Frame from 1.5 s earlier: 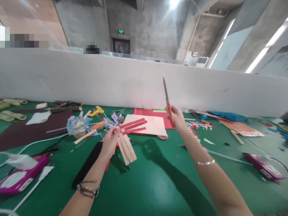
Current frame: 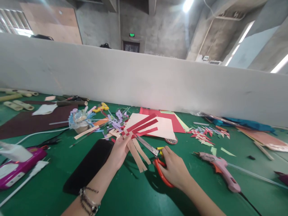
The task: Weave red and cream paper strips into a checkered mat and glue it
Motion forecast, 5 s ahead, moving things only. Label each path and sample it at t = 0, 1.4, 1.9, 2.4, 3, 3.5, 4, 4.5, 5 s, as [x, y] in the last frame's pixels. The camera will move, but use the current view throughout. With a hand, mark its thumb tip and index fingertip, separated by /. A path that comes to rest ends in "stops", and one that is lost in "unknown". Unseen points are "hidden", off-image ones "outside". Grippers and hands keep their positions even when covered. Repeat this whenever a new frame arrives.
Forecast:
red-handled scissors: [156, 154] [160, 161] [156, 165] [159, 163] [160, 164] [161, 164] [159, 165] stops
woven red and cream paper strips: [132, 135] [136, 140] [134, 139] [136, 139] [136, 140] [135, 141] [133, 140] stops
left hand: [134, 134]/[134, 133] [138, 137]/[136, 142] [136, 136]/[136, 139] [137, 138]/[139, 146] [137, 139]/[138, 147] [136, 138]/[133, 151] [133, 135]/[132, 149] [133, 136]/[132, 149] [131, 136]/[134, 146]
right hand: [156, 160]/[161, 159] [156, 165]/[167, 171] [150, 177]/[160, 174] [155, 176]/[160, 174] [159, 175]/[163, 174] [160, 175]/[163, 174] [157, 179]/[161, 175] [153, 173]/[162, 176] [151, 174]/[162, 177]

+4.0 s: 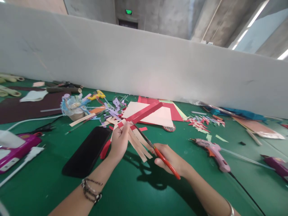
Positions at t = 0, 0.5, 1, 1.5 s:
right hand: [154, 162]/[158, 159] [150, 157]/[159, 160] stops

